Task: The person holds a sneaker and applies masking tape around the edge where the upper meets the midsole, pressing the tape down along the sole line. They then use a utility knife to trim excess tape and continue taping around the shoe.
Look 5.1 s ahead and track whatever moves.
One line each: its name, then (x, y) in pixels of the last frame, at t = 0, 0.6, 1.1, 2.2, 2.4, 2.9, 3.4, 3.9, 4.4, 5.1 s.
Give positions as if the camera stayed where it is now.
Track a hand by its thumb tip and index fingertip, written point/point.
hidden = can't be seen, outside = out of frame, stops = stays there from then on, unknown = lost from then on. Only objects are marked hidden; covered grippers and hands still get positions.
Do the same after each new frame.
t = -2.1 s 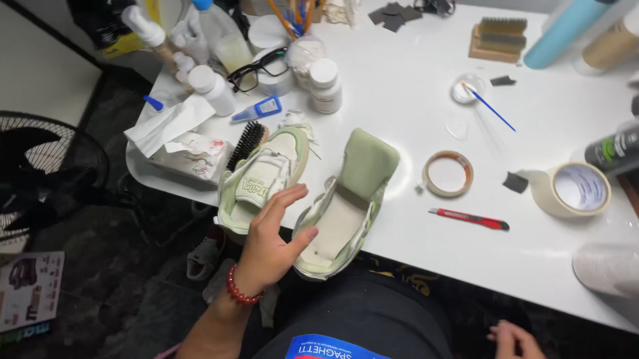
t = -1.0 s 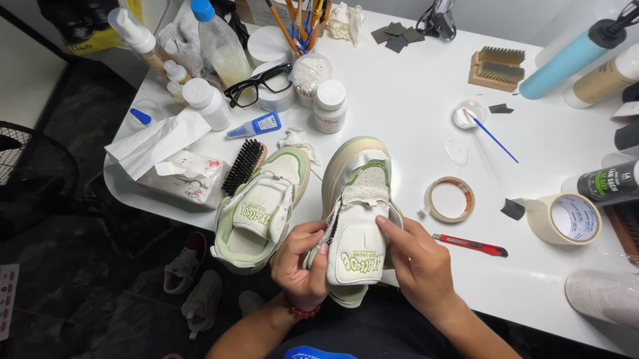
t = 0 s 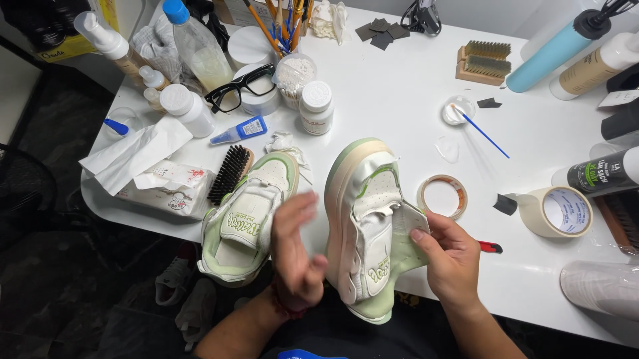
white and green sneaker with AEO lettering: (369, 229) (358, 255) (367, 265) (369, 252) (372, 251) (367, 213) (364, 205) (377, 197) (370, 196) (415, 251)
left hand: (321, 255)/(309, 208) (356, 296)/(352, 210) (358, 293)/(348, 208) (364, 205)/(354, 173) (362, 201)/(351, 171) (352, 160)/(338, 136) (332, 147)/(322, 130) (375, 197)/(324, 133) (349, 162)/(330, 118) (410, 341)/(394, 236)
right hand: (417, 234)/(418, 212) (369, 305)/(385, 258) (379, 283)/(386, 229) (385, 221)/(387, 198) (380, 234)/(384, 199) (368, 250)/(386, 193) (377, 248)/(406, 193) (384, 236)/(416, 188) (396, 271)/(424, 213) (457, 252)/(453, 211)

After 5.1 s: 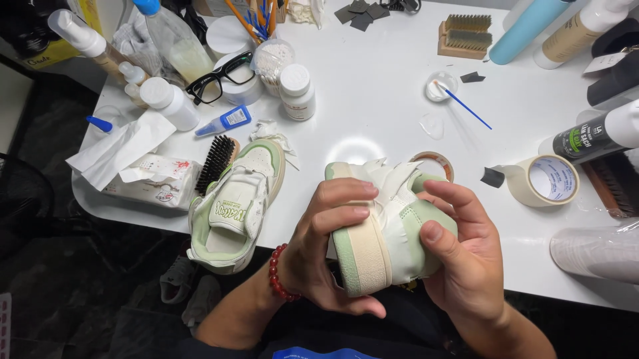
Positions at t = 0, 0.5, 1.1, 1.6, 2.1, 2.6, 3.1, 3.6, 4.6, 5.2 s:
white and green sneaker with AEO lettering: (384, 227) (389, 223) (384, 215) (373, 208) (368, 213) (370, 209) (357, 209) (350, 197) (348, 191) (358, 211)
left hand: (385, 317)/(363, 214) (384, 289)/(376, 230) (383, 265)/(366, 225) (358, 245)/(348, 159) (358, 195)/(346, 157) (365, 190)/(346, 154) (313, 158)/(317, 141) (327, 173)/(307, 150) (285, 190)/(271, 164) (267, 191)/(278, 167)
right hand: (433, 226)/(429, 185) (416, 239)/(416, 200) (382, 253)/(410, 169) (393, 212)/(401, 142) (381, 204)/(390, 139) (378, 203)/(399, 129) (391, 204)/(404, 144) (366, 216)/(382, 192) (375, 250)/(407, 199) (408, 287)/(435, 224)

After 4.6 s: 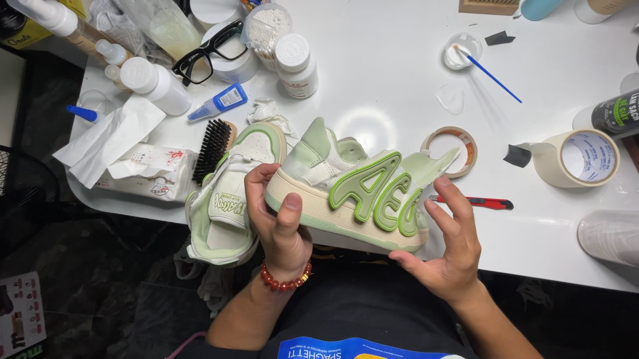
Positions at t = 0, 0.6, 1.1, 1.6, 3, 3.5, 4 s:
white and green sneaker with AEO lettering: (359, 195) (370, 217) (361, 221) (388, 239) (385, 223) (388, 245) (389, 226)
left hand: (292, 199)/(276, 165) (272, 199)/(283, 168) (261, 215)/(271, 179) (328, 272)/(297, 212) (372, 292)/(389, 256) (371, 335)/(380, 308) (240, 335)/(247, 319)
right hand: (388, 256)/(425, 203) (424, 297)/(455, 229) (435, 290)/(450, 216) (485, 253)/(478, 194) (457, 180)/(424, 140) (481, 222)/(437, 171) (472, 191)/(429, 144)

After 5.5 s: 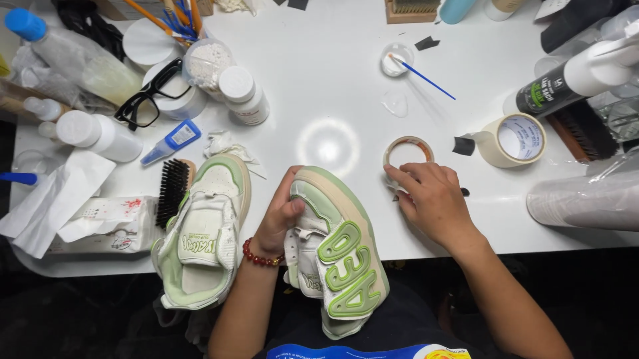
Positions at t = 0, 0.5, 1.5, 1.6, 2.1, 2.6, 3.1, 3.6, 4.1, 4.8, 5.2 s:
white and green sneaker with AEO lettering: (335, 254) (323, 235) (354, 253) (340, 234) (335, 227) (327, 224) (316, 219) stops
thin masking tape roll with orange core: (408, 158) (414, 194) (365, 129) (389, 134) (368, 245) (344, 267) (309, 295) (285, 277) (277, 279) (272, 266) (297, 262)
left hand: (301, 206)/(315, 177) (243, 207)/(274, 186) (333, 251)/(314, 175) (325, 243)/(282, 168) (320, 207)/(283, 163) (297, 195)/(286, 165) (326, 321)/(315, 286) (314, 293)/(294, 279) (290, 289)/(272, 227) (269, 266)/(276, 254) (275, 244)/(296, 233)
right hand: (400, 199)/(389, 169) (429, 199)/(432, 183) (387, 122)/(384, 117) (421, 129)/(418, 129) (409, 261)/(400, 247) (378, 277)/(372, 272) (346, 301)/(339, 295) (323, 267)/(317, 251) (293, 248)/(281, 233) (263, 231)/(249, 164) (303, 300)/(302, 278)

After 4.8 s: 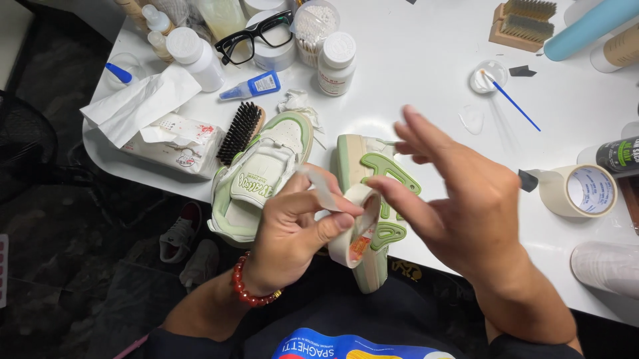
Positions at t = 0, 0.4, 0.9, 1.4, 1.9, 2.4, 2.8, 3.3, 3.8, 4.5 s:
white and green sneaker with AEO lettering: (377, 199) (377, 199) (377, 199) (377, 199) (377, 199) (377, 199) (377, 199) (377, 199) (377, 199) (391, 225)
thin masking tape roll with orange core: (355, 227) (374, 234) (413, 287) (401, 322) (395, 300) (404, 297) (405, 288) (411, 290) (411, 321) (419, 337)
left hand: (349, 227)/(356, 219) (358, 209)/(376, 207) (351, 235)/(358, 221) (363, 281)/(377, 258) (343, 234)/(356, 230) (335, 228)/(348, 229) (349, 209)/(357, 206) (359, 195)/(364, 192) (362, 190)/(357, 185) (364, 211)/(360, 209)
right hand: (367, 191)/(391, 121) (357, 272)/(372, 250) (411, 318)/(421, 310) outside (388, 357)/(393, 338) (392, 333)/(392, 315) (391, 315)/(393, 299) (412, 313)/(411, 290) (420, 315)/(410, 287) (404, 295)/(389, 291)

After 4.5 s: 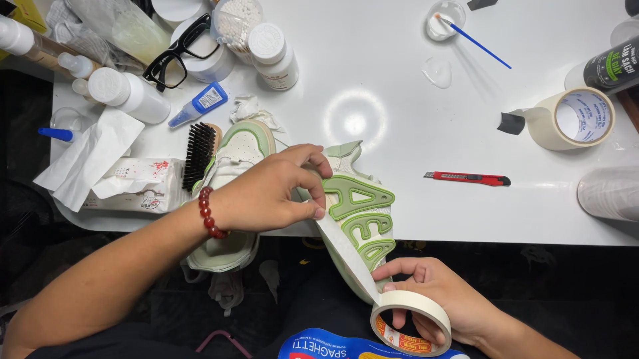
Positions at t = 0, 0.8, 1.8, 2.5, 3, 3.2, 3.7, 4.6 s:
white and green sneaker with AEO lettering: (356, 217) (380, 199) (401, 195) (407, 192) (408, 195) (403, 196) stops
thin masking tape roll with orange core: (410, 322) (466, 248) hidden (432, 257) (448, 266) (454, 266) (453, 290) (450, 327)
left hand: (317, 214)/(315, 212) (334, 227)/(334, 224) (353, 215)/(351, 211) (367, 173)/(359, 175) (365, 188)/(360, 187) (365, 189)/(361, 190) (365, 204)/(359, 203) (419, 294)/(431, 280)
right hand: (388, 283)/(376, 280) (420, 196)/(434, 214) (398, 266)/(390, 197) (419, 258)/(399, 185) (429, 271)/(407, 204) (436, 266)/(425, 264) (444, 278)/(429, 273) (442, 343)/(426, 317)

